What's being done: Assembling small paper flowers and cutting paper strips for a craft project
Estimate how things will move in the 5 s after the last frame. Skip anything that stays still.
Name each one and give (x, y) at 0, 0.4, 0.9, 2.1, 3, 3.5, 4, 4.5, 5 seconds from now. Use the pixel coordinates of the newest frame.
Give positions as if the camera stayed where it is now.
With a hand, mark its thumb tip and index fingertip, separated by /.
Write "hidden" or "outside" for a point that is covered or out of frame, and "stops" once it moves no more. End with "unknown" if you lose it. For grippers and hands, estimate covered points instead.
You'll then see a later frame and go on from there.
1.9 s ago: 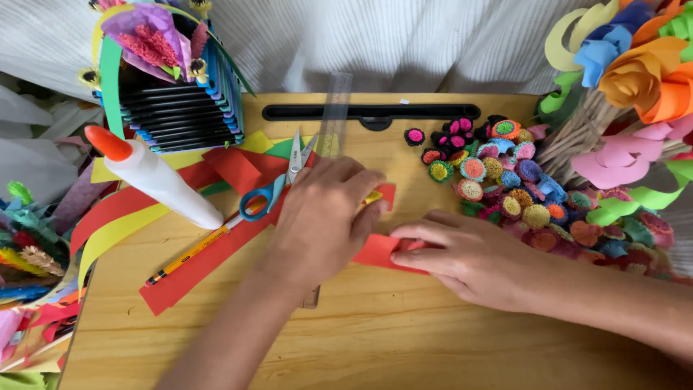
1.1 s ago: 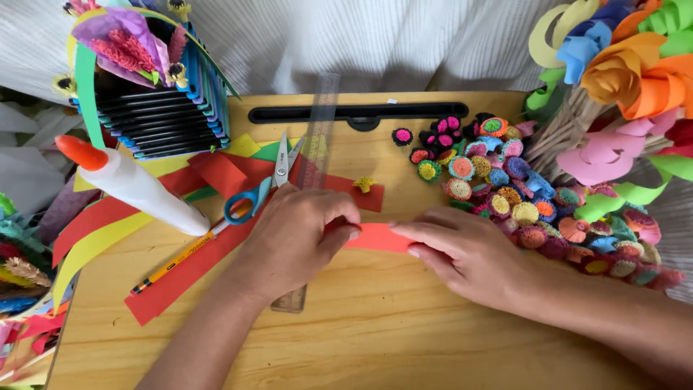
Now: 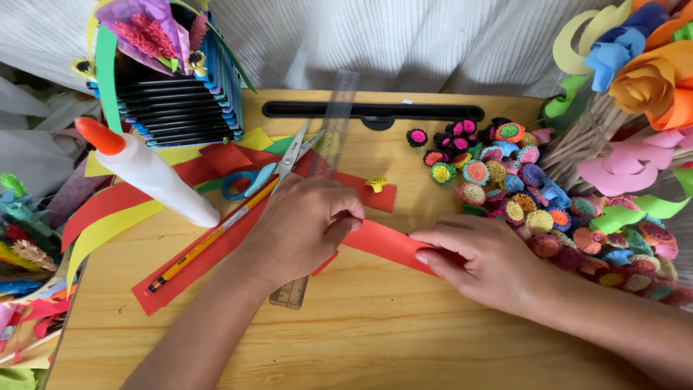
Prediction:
red paper strip: (394, 245) (389, 238) (387, 242) (422, 231) (399, 250) (417, 243) (421, 259) (434, 278) (515, 165)
left hand: (342, 222)/(357, 213) (332, 228)/(352, 216) (320, 217)/(344, 216) (320, 174)/(344, 161) (340, 215)/(351, 221) (353, 207)/(360, 199) (350, 200)/(360, 185) (363, 195)/(381, 188) (428, 382)/(444, 279)
right hand: (420, 252)/(403, 235) (424, 256)/(405, 238) (436, 261)/(406, 246) (449, 243)/(428, 232) (441, 289)/(444, 280) (448, 280)/(419, 250) (441, 256)/(426, 255) (437, 278)/(419, 261) (528, 206)/(525, 172)

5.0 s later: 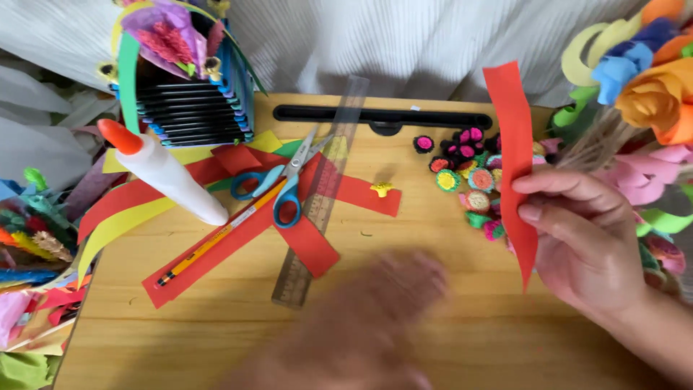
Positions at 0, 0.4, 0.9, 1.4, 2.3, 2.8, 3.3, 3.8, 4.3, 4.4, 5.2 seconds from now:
red paper strip: (516, 173) (519, 176) (502, 205) (439, 263) (401, 247) (392, 244) (393, 244) (387, 242) (387, 243) (384, 244) (380, 241)
left hand: (421, 386)/(442, 285) (456, 366)/(490, 348) (441, 366)/(479, 342) (343, 220)/(344, 218) (336, 214)/(346, 224) (337, 209)/(344, 225) (341, 209)/(346, 220) (322, 219)/(346, 226) (323, 228)/(337, 233) (321, 227)/(334, 234) (318, 229)/(339, 225)
right hand: (529, 214)/(527, 181) (532, 214)/(529, 184) (512, 228)/(504, 205) (440, 260)/(426, 259) (424, 257)/(408, 237) (426, 258)/(405, 241) (430, 252)/(406, 238) (436, 259)/(406, 246) (435, 260)/(404, 248) (435, 260)/(404, 248) (434, 267)/(403, 252)

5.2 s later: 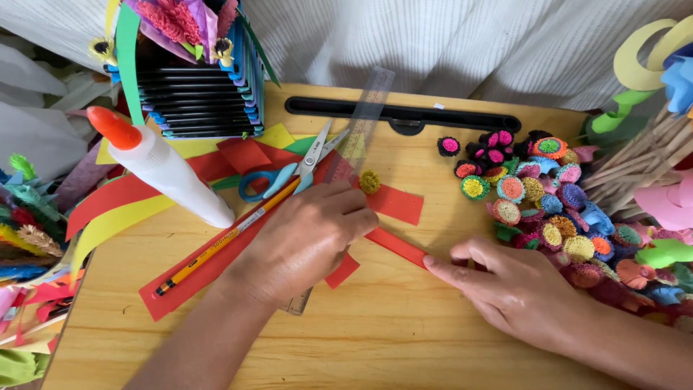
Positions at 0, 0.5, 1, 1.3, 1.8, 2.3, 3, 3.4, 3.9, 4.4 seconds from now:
left hand: (337, 233)/(362, 231) (353, 232)/(353, 244) (347, 233)/(353, 244) (344, 233)/(351, 245) (351, 232)/(351, 245) (350, 232)/(350, 246) (347, 216)/(363, 232) (349, 234)/(354, 237) (364, 269)/(395, 230) (383, 259)/(393, 225)

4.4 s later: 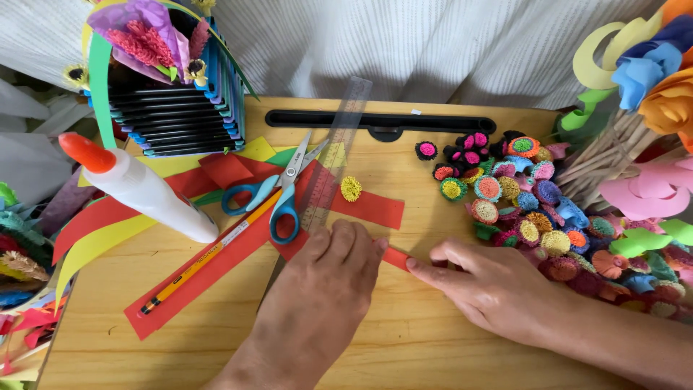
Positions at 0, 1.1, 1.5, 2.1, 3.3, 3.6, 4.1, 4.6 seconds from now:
left hand: (370, 265)/(378, 231) (350, 271)/(381, 237) (350, 270)/(379, 235) (351, 269)/(380, 236) (370, 273)/(393, 244) stops
right hand: (444, 277)/(411, 266) (452, 281)/(418, 258) (451, 283)/(418, 258) (454, 284)/(418, 262) (449, 281)/(423, 262) stops

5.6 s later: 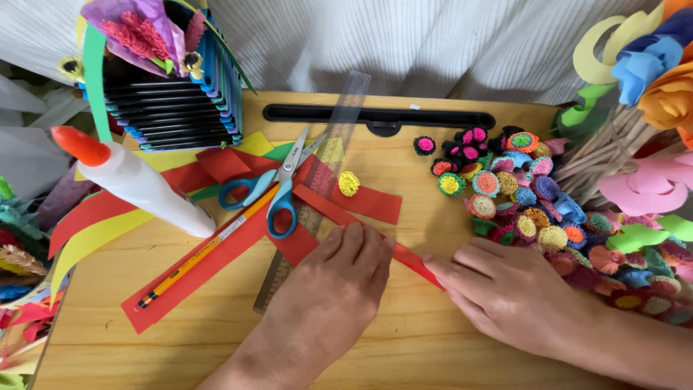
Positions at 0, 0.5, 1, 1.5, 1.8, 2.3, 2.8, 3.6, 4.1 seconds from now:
red paper strip: (396, 250) (389, 241) (387, 240) (389, 241) (385, 243) (368, 230) stops
left hand: (370, 270)/(388, 234) (367, 273)/(393, 241) (369, 272)/(394, 241) (372, 272)/(395, 239) (360, 261)/(369, 227) (380, 280)/(396, 252) (377, 284)/(404, 247) stops
right hand: (445, 275)/(430, 261) (449, 275)/(426, 257) (449, 278)/(427, 265) (451, 279)/(430, 264) (439, 284)/(414, 260) (442, 279)/(424, 264) (446, 289)/(428, 264) (453, 289)/(424, 265) (448, 290)/(422, 264)

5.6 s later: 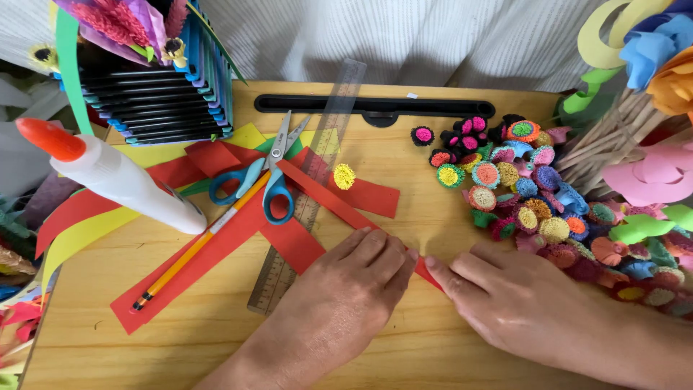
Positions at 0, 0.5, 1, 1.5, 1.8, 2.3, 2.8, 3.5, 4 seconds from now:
red paper strip: (366, 223) (365, 223) (363, 223) (363, 222) (362, 220) (363, 220) (362, 221) (364, 233) (361, 237)
left hand: (383, 285)/(411, 250) (382, 278)/(408, 247) (383, 273)/(407, 246) (384, 272)/(408, 245) (381, 273)/(406, 246) (381, 275)/(404, 244) (382, 273)/(407, 244) (319, 215)/(348, 188) (301, 201)/(317, 207)
right hand: (450, 284)/(431, 261) (462, 289)/(428, 262) (463, 292)/(427, 263) (461, 298)/(426, 261) (478, 311)/(424, 262) (499, 315)/(424, 263) (520, 345)/(448, 280) (429, 280)/(438, 268) (422, 327)/(421, 313)

